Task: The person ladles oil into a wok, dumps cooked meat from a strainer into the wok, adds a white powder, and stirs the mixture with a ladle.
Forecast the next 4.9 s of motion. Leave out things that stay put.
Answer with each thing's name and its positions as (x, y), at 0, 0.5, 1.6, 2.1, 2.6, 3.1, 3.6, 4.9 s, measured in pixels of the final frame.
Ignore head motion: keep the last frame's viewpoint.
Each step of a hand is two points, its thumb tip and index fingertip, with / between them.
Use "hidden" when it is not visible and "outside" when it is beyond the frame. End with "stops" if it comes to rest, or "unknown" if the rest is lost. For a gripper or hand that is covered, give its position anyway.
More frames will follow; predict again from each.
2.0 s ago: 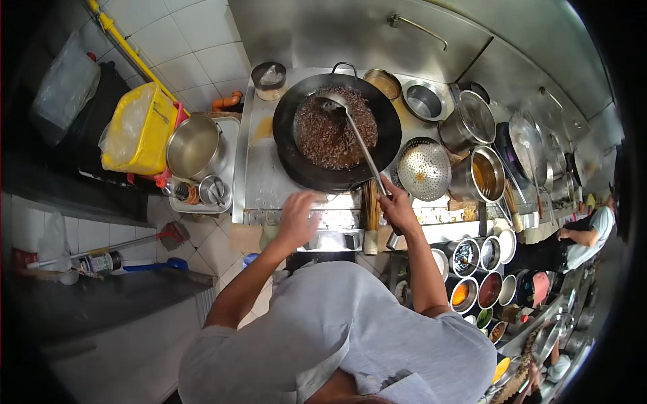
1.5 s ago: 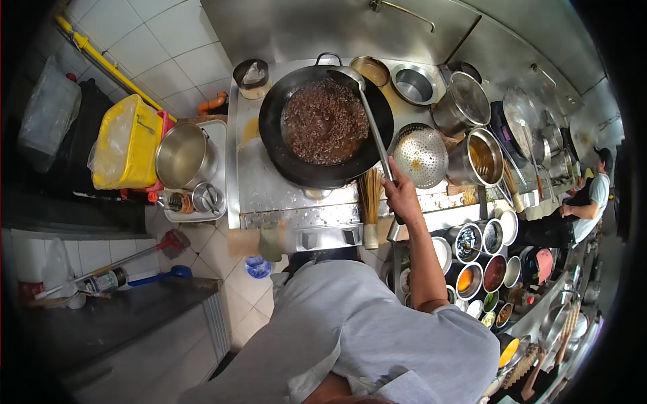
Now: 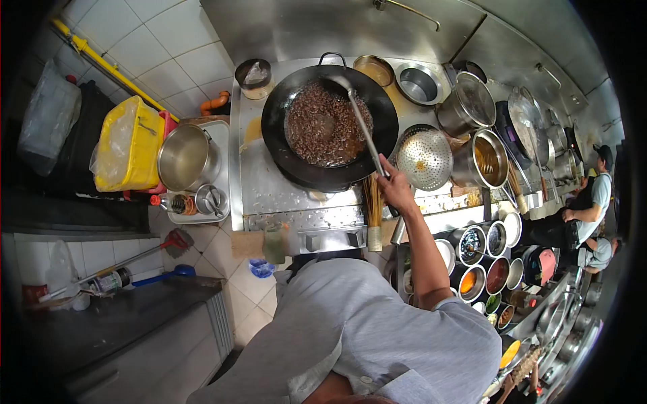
long-handled steel ladle: (364, 127) (360, 158) (348, 161) (361, 151) (380, 150) (363, 170) (359, 144) (358, 172)
left hand: (260, 312)/(263, 316) (260, 313)/(263, 317) (296, 208)/(293, 200) (346, 192)/(338, 193) stops
right hand: (376, 176)/(381, 157) (386, 209)/(384, 195) (390, 225)/(388, 196) (386, 196)/(383, 183) (386, 203)/(395, 182) (395, 231)/(395, 210) (379, 192)/(381, 173) (405, 241)/(405, 213)

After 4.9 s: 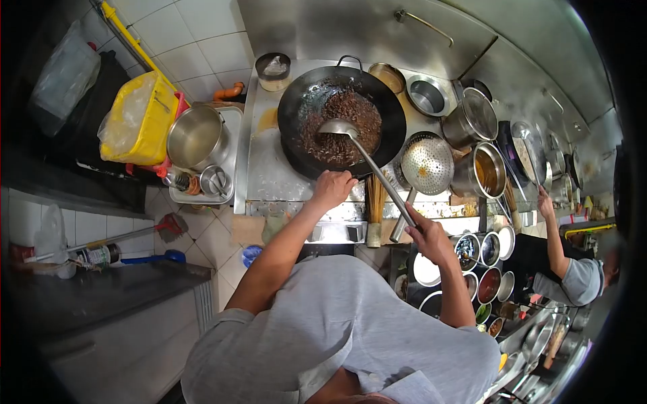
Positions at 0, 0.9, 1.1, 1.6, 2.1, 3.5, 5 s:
long-handled steel ladle: (369, 162) (375, 132) (375, 129) (365, 159) (375, 141) (365, 141) (387, 161)
right hand: (408, 230)/(409, 204) (386, 179)/(390, 163) (381, 172)/(387, 155) (394, 221)/(394, 201) (389, 185)/(394, 168) (386, 180)/(381, 173) (434, 214)/(428, 191)

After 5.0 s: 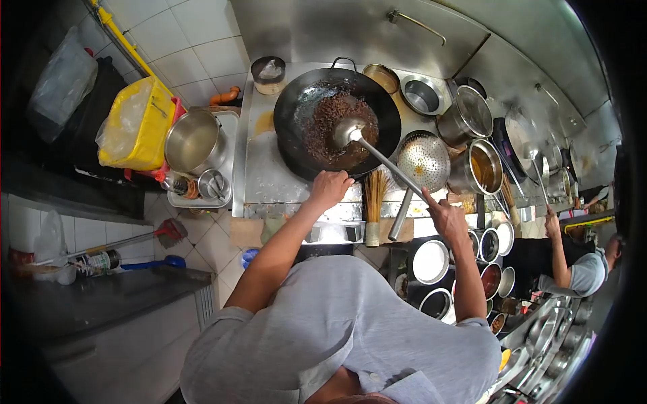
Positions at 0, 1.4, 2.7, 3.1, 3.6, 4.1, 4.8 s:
long-handled steel ladle: (383, 160) (359, 134) (377, 140) (365, 159) (366, 151) (379, 125) (367, 154)
right hand: (431, 211)/(425, 189) (374, 178)/(379, 166) (385, 187)/(392, 168) (389, 225)/(393, 205) (396, 193)/(390, 191) (387, 170)/(393, 156) (402, 219)/(402, 198)

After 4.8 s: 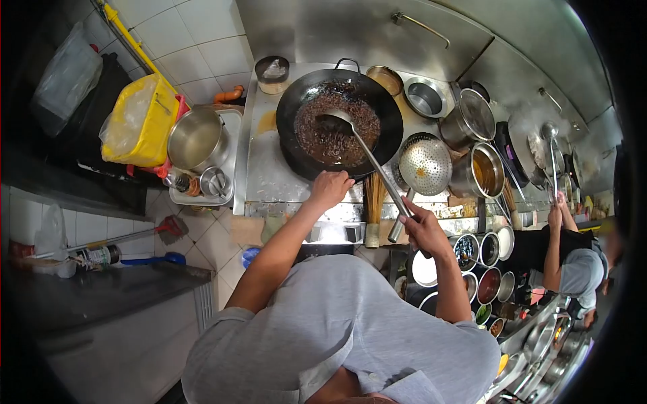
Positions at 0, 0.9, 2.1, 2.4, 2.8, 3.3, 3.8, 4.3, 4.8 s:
long-handled steel ladle: (368, 155) (375, 123) (375, 166) (372, 144) (380, 128) (364, 150) (364, 148) (380, 121) (361, 151)
right hand: (402, 220)/(403, 199) (386, 170)/(391, 154) (403, 214)/(398, 206) (396, 187)/(393, 181) (389, 176)/(394, 161) (384, 211)/(388, 192) (390, 187)/(388, 189) (387, 164)/(392, 150) (398, 194)/(395, 174)

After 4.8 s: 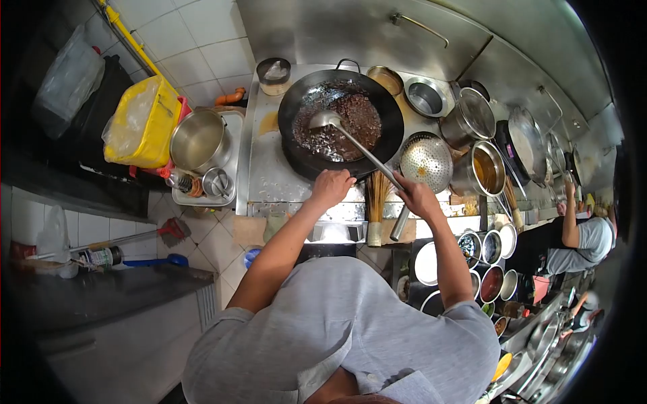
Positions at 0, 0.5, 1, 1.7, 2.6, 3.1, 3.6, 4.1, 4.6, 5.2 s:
long-handled steel ladle: (362, 149) (381, 166) (378, 133) (362, 153) (365, 124) (357, 121) (366, 165) (372, 143) (382, 128) (362, 153)
right hand: (399, 192)/(396, 172) (408, 221)/(408, 207) (393, 176)/(397, 162) (389, 216)/(391, 198) (379, 186)/(382, 172) (372, 174)/(371, 159) (408, 241)/(405, 219) (391, 196)/(390, 187) (388, 182)/(396, 161) (395, 220)/(395, 199)

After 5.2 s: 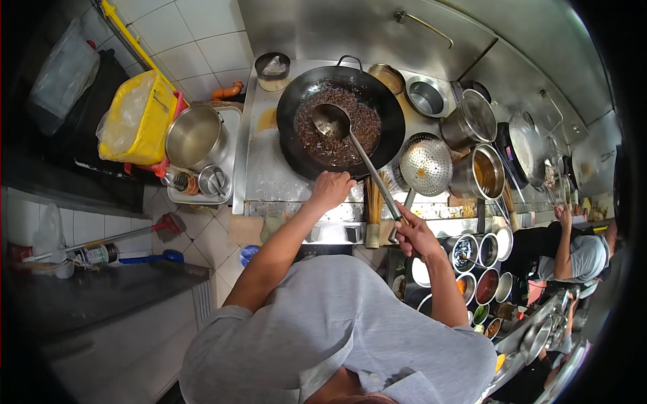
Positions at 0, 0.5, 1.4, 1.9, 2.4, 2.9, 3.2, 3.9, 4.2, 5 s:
long-handled steel ladle: (364, 156) (366, 137) (361, 163) (376, 142) (391, 143) (366, 166) (358, 152) (365, 140) (384, 129) (359, 136)
right hand: (395, 225)/(396, 203) (385, 194)/(389, 177) (398, 234)/(400, 206) (396, 195)/(397, 182) (394, 207)/(402, 187) (387, 221)/(381, 209) (385, 233)/(389, 204) (385, 197)/(388, 180) (390, 191)/(397, 169) (381, 188)/(383, 165)

